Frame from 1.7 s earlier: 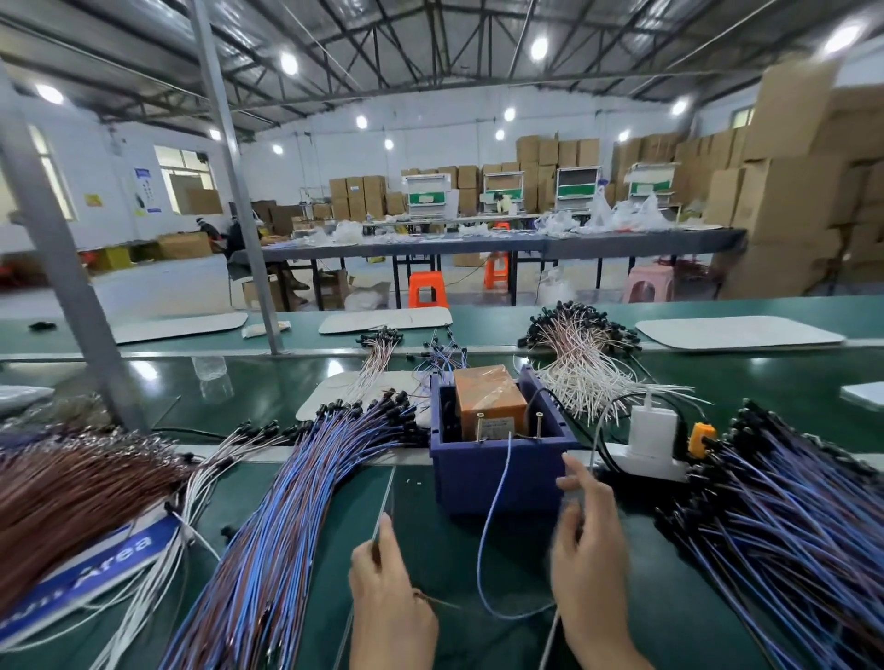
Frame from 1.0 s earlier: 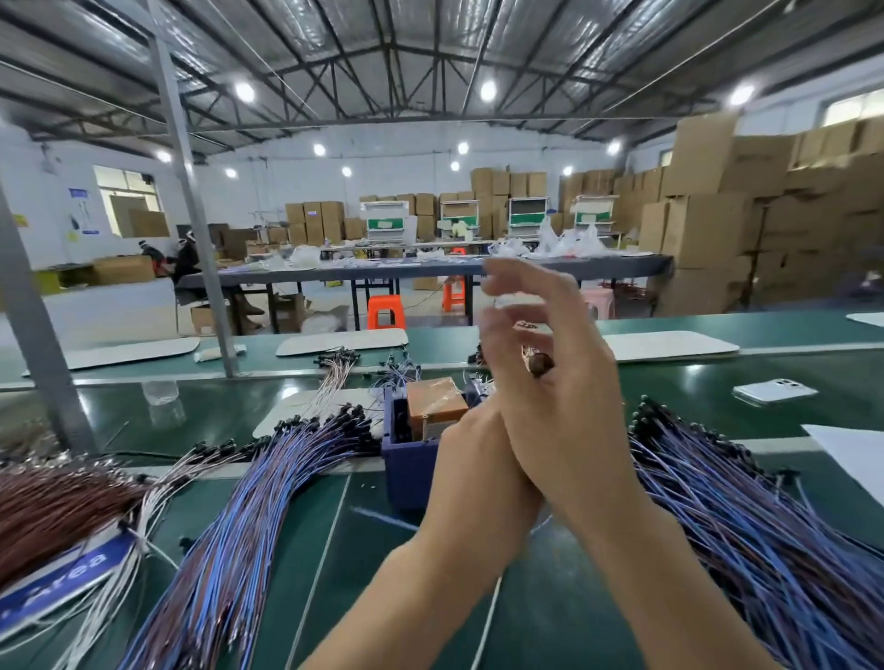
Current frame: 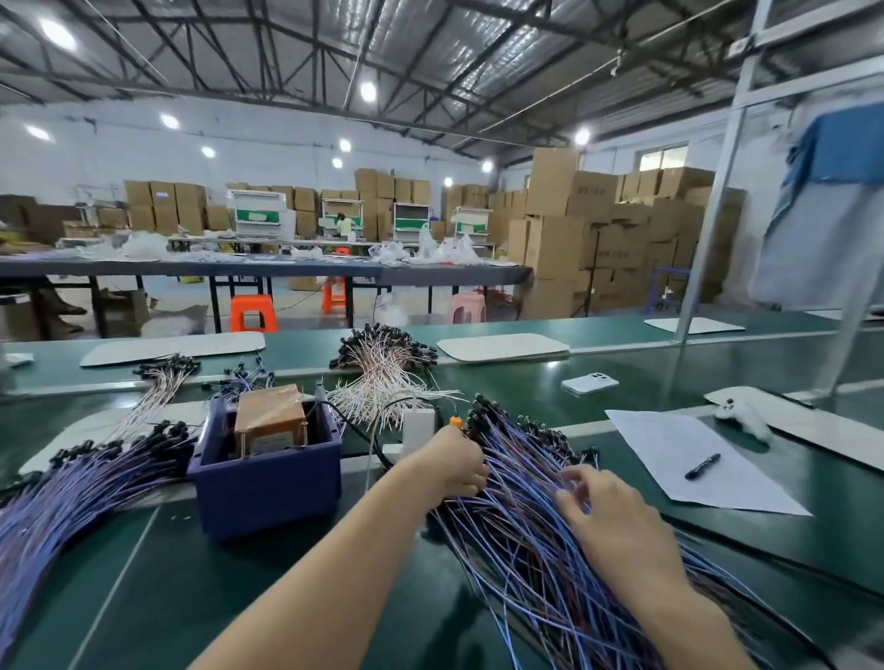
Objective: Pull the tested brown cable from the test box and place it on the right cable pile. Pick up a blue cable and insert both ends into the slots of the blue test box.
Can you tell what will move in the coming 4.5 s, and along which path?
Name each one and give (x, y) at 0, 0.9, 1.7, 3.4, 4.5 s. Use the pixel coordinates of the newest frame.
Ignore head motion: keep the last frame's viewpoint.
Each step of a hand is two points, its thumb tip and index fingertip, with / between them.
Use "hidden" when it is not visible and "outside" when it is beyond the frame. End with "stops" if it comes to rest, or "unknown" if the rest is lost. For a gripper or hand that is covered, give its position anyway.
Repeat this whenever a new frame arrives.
blue and brown cable with black end: hidden hidden hidden (184, 324) (322, 530)
left hand: (475, 457)/(483, 453) (27, 538)/(54, 537) (92, 506)/(86, 490) (197, 336)/(189, 301) (277, 545)/(279, 550)
right hand: (558, 481)/(557, 466) (265, 546)/(249, 525) (308, 524)/(290, 518) (330, 509)/(332, 488) (399, 486)/(396, 454)

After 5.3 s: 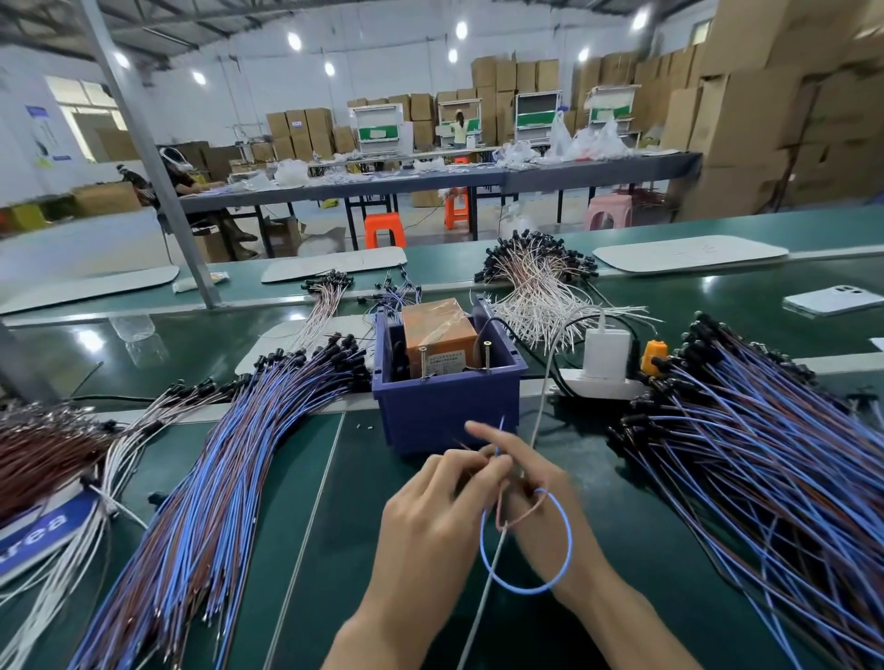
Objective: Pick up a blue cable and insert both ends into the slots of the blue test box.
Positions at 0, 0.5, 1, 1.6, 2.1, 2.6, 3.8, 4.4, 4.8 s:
blue and brown cable with black end: (532, 580) (497, 580) (485, 521) (466, 459) (463, 464) stops
left hand: (483, 486)/(499, 456) (484, 476)/(491, 453) (409, 457)/(419, 411) (387, 408)/(398, 446) (399, 409)/(409, 439) (406, 412)/(418, 422) stops
right hand: (485, 469)/(466, 431) (480, 486)/(465, 429) (541, 428)/(522, 421) (516, 402)/(507, 388) (510, 403)/(501, 389) stops

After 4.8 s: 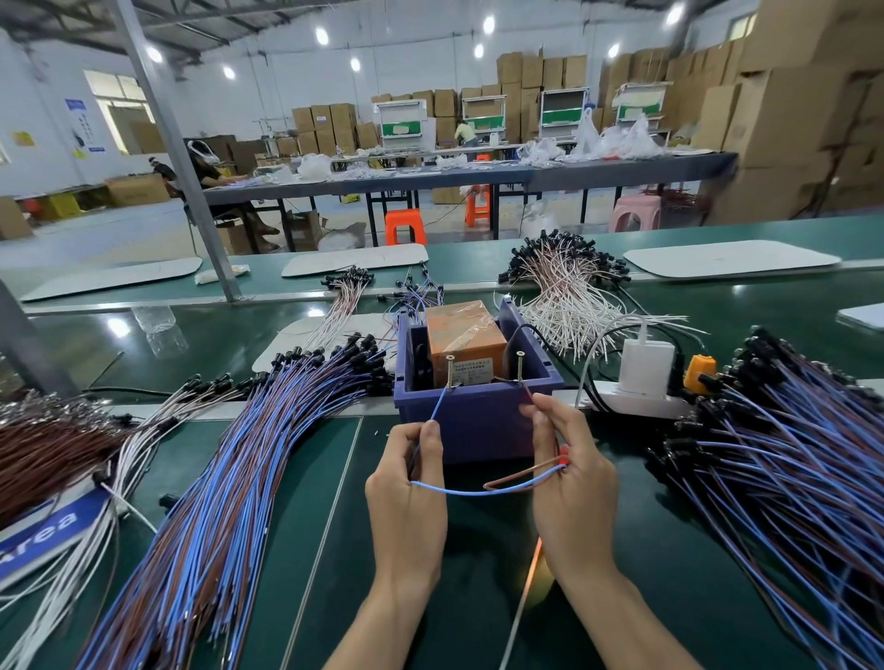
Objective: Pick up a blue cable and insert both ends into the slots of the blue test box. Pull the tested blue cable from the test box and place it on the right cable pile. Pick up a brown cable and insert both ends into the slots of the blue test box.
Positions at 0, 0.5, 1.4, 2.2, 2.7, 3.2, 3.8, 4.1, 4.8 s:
blue and brown cable with black end: (492, 490) (494, 490) (484, 523) (737, 271) (874, 477) (861, 538) stops
left hand: (429, 424)/(441, 440) (431, 426)/(443, 438) (415, 508)/(414, 438) (630, 181)/(712, 200) (819, 412)/(824, 423) (437, 476)/(437, 496) (261, 391)/(262, 418) (283, 387)/(275, 405) (275, 392)/(270, 398)
right hand: (543, 420)/(532, 402) (546, 423)/(534, 403) (591, 524)/(538, 426) outside/(798, 353) outside (507, 490)/(485, 453) (487, 490)/(465, 498) stops

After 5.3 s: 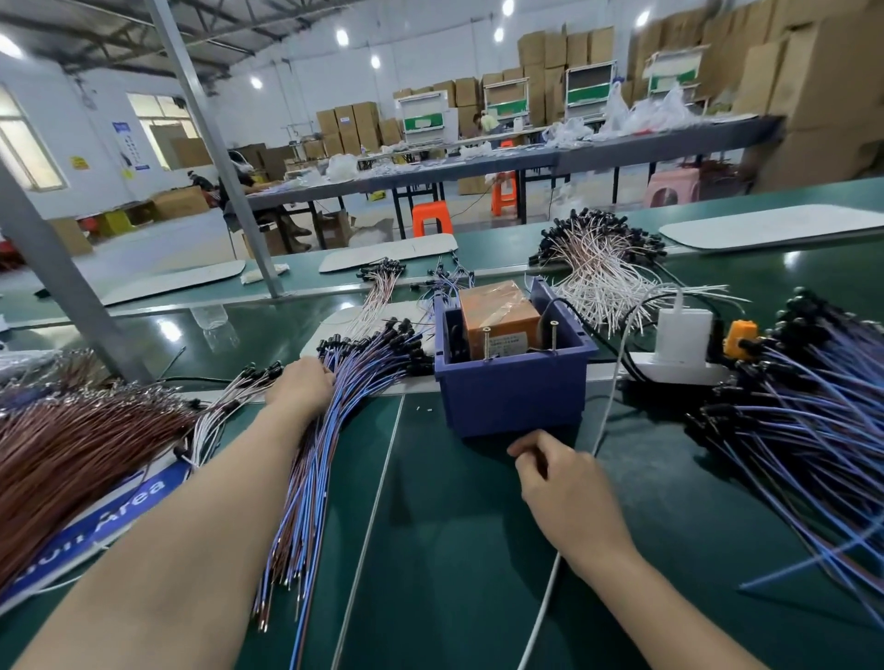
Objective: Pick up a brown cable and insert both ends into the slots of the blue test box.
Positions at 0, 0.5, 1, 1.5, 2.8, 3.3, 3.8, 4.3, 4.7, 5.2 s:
blue and brown cable with black end: (315, 401) (325, 285) (491, 550) (529, 446) (581, 473) (563, 419) (559, 417) (559, 409) stops
left hand: (326, 375)/(326, 391) (341, 238)/(335, 244) (584, 471)/(577, 462) (396, 485)/(436, 438) (449, 442)/(440, 389) (452, 395)/(469, 402) (468, 395)/(473, 396) (475, 383)/(475, 401) (478, 383)/(476, 399) (482, 386)/(480, 401)
right hand: (524, 453)/(508, 459) (528, 448)/(509, 444) (559, 442)/(550, 407) (661, 419)/(632, 401) (612, 408)/(600, 378) (593, 383)/(578, 368) (597, 385)/(581, 368) (597, 386)/(581, 371) (594, 385)/(578, 372) (591, 390)/(575, 372)

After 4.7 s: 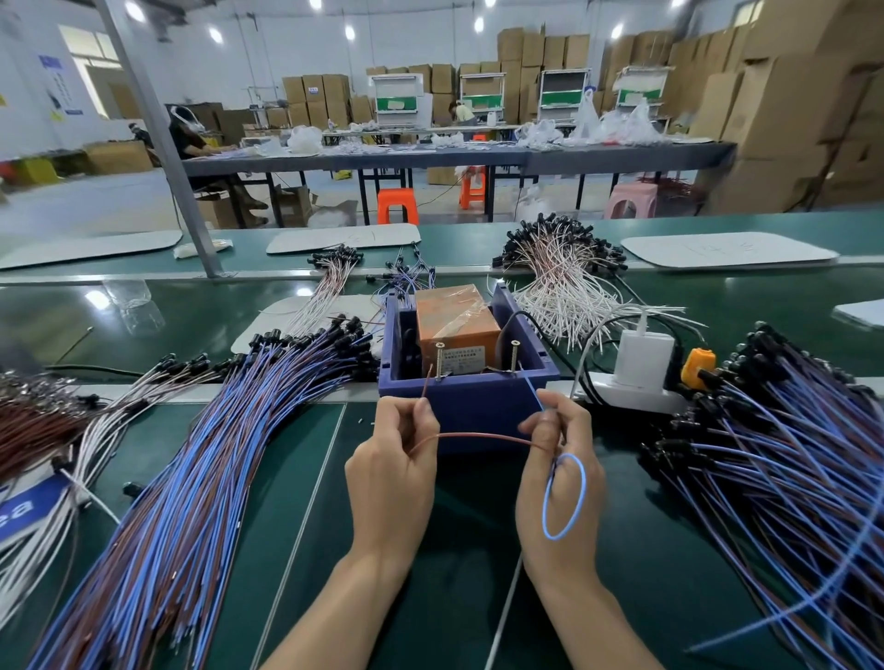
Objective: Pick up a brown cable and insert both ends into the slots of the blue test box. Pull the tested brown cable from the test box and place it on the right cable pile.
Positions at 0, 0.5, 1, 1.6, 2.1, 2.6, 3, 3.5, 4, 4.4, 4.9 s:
blue and brown cable with black end: (514, 439) (511, 440) (511, 439) (523, 464) (489, 521) (479, 526) (559, 265) outside outside hidden hidden
left hand: (425, 406)/(422, 423) (430, 408)/(427, 423) (429, 408)/(427, 423) (415, 418)/(418, 432) (353, 500)/(347, 467) (399, 521)/(390, 437) (674, 113)/(670, 248) (832, 226)/outside (807, 401)/(814, 413) (548, 476)/(550, 520) (208, 378)/(218, 394)
right hand: (552, 415)/(536, 398) (548, 420)/(533, 398) (548, 421)/(535, 397) (563, 431)/(546, 409) (518, 507)/(486, 439) (541, 455)/(509, 425) (747, 134)/outside outside outside (557, 461)/(530, 434) (428, 455)/(406, 455)

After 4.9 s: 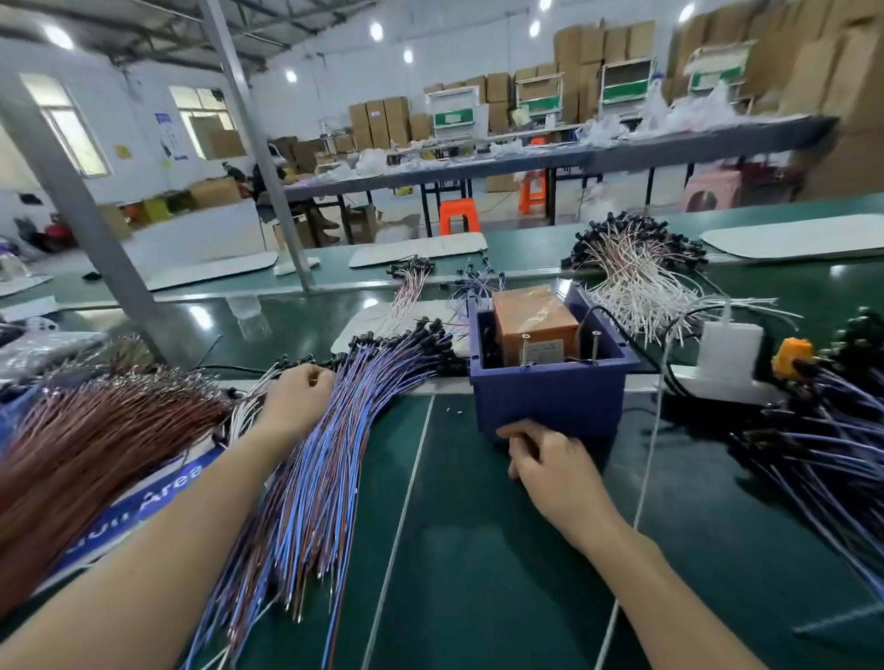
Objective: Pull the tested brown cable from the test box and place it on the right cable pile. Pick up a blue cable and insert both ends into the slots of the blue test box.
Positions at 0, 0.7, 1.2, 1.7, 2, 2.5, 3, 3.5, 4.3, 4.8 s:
blue and brown cable with black end: hidden (313, 386) (485, 498) (604, 491) (611, 482) (547, 581) (543, 574) (557, 563) (626, 454) (645, 446)
left hand: (326, 371)/(333, 385) (327, 350)/(328, 366) (568, 416)/(550, 427) (577, 477)/(562, 468) (506, 432)/(515, 441) (536, 459)/(532, 429) (539, 449)/(545, 429) (528, 449)/(534, 423) (505, 414)/(528, 391) (502, 405)/(520, 402)
right hand: (514, 438)/(494, 438) (526, 431)/(506, 430) (564, 414)/(626, 353) (751, 432)/(784, 379) (733, 428)/(734, 390) (529, 490)/(511, 406) (540, 454)/(529, 439) (551, 441)/(565, 450) (608, 399)/(610, 404) (631, 402)/(632, 398)

